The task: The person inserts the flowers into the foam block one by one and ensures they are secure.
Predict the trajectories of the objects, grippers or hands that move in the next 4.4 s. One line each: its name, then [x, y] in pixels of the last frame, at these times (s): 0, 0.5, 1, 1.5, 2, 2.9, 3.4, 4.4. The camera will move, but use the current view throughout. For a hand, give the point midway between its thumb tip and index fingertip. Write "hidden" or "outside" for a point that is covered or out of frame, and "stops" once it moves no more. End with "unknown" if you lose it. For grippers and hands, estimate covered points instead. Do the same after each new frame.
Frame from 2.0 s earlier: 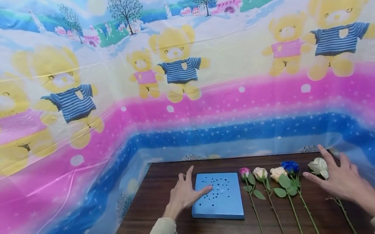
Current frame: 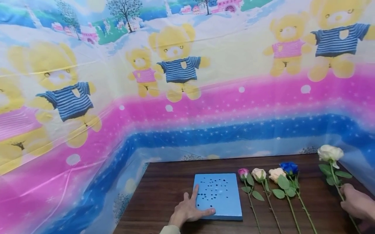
white rose: hidden hidden [327, 124] [298, 122] [259, 122] [219, 130] [207, 135] [198, 141]

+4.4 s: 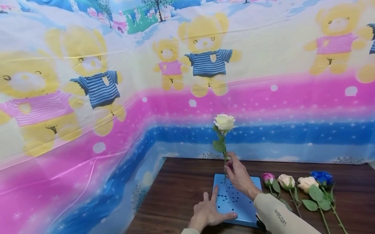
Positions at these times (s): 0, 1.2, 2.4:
white rose: [223, 140] [217, 141] [216, 144]

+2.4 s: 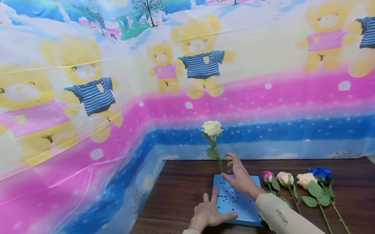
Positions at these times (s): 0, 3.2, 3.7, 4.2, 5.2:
blue rose: [327, 188] hidden hidden [338, 151] [303, 133]

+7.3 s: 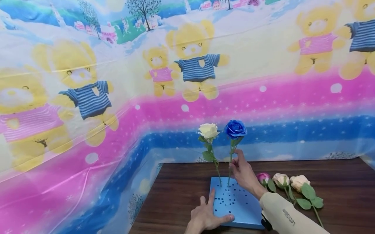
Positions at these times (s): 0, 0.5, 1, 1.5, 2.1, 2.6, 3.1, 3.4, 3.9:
blue rose: [233, 145] [229, 146] [229, 149] [230, 150] [229, 148] [228, 148] [228, 149] stops
right hand: [224, 157] [221, 158] [221, 161] [222, 163] [222, 162] [222, 162] [224, 161] [235, 155] [269, 150]

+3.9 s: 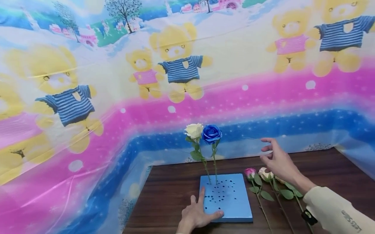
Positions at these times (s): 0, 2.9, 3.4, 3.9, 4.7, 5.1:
peach rose: [289, 187] hidden hidden hidden [273, 139] [262, 139]

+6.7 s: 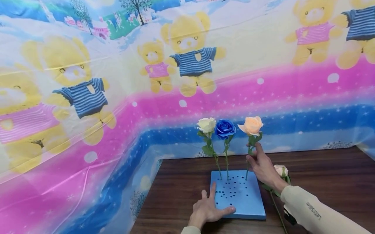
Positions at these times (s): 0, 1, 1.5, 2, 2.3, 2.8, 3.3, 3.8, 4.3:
right hand: [241, 149] [239, 153] [239, 154] [239, 156] [239, 158] [240, 159] [240, 156] [251, 151] [274, 145]

